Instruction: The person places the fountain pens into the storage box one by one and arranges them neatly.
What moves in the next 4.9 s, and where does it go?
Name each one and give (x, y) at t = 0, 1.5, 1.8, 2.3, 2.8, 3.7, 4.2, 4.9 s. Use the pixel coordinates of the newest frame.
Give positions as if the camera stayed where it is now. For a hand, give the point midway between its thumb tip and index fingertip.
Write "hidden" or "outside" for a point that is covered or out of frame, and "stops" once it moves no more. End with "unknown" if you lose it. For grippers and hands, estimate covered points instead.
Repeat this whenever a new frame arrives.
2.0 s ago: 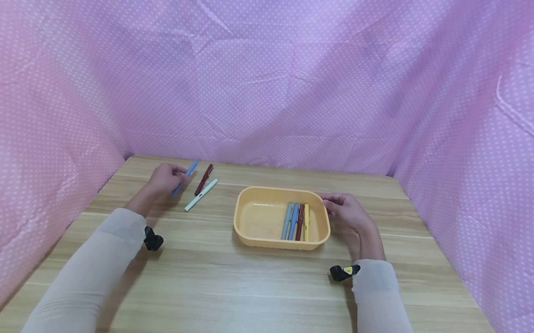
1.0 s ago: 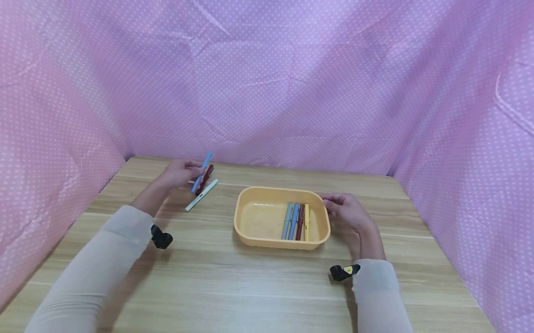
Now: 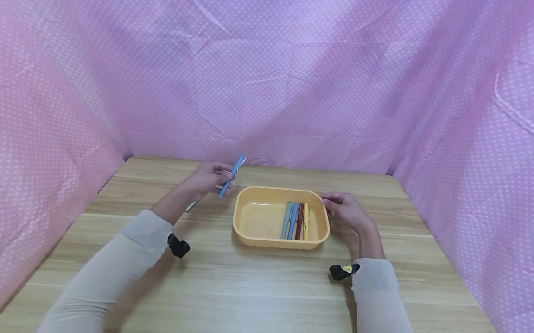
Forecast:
blue fountain pen: (232, 177) (264, 193) (270, 196) (276, 206) (278, 216) stops
left hand: (230, 174) (262, 190) (268, 194) (276, 205) (278, 215) (276, 219) stops

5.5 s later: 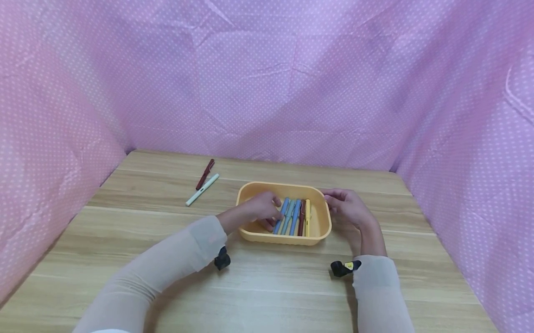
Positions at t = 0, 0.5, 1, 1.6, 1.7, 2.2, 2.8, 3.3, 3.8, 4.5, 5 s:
left hand: (280, 215) (275, 202) (265, 182) (227, 163) (221, 162) (202, 167) (201, 170) (203, 171) (202, 168) (198, 166) (198, 168)

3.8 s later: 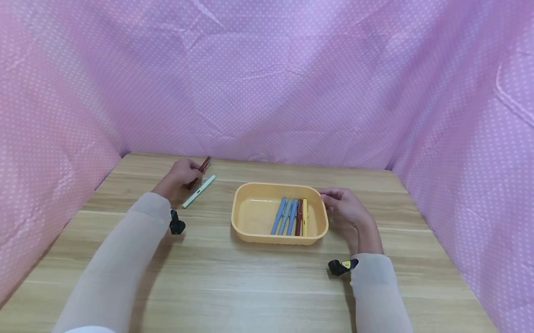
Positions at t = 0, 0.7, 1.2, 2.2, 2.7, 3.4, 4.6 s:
dark red fountain pen: (199, 171) (195, 173) (196, 175) (217, 171) (230, 174) (254, 186) (273, 211)
left hand: (197, 173) (193, 172) (193, 174) (215, 171) (230, 173) (255, 185) (274, 212)

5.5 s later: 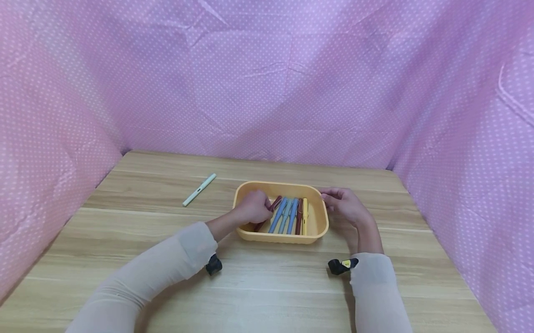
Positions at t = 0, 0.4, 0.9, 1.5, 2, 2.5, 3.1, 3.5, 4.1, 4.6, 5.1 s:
left hand: (266, 219) (268, 221) (272, 218) (270, 216) (270, 212) (266, 202) (254, 191) (241, 184) (217, 172) (201, 173) (199, 185)

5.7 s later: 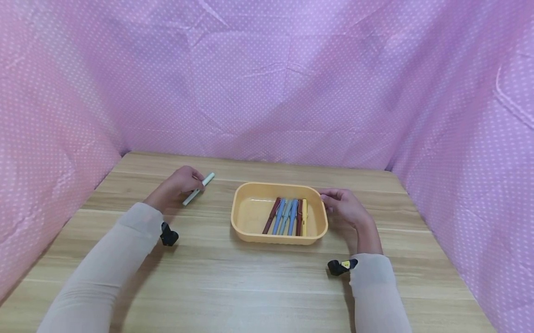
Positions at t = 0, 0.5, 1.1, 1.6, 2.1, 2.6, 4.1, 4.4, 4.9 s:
pale mint fountain pen: (199, 189) (203, 187) (212, 180) (221, 173) (234, 172) (248, 177) (264, 202) (261, 204) (260, 209)
left hand: (200, 186) (204, 182) (213, 174) (221, 166) (235, 166) (249, 170) (267, 198) (261, 200) (260, 204)

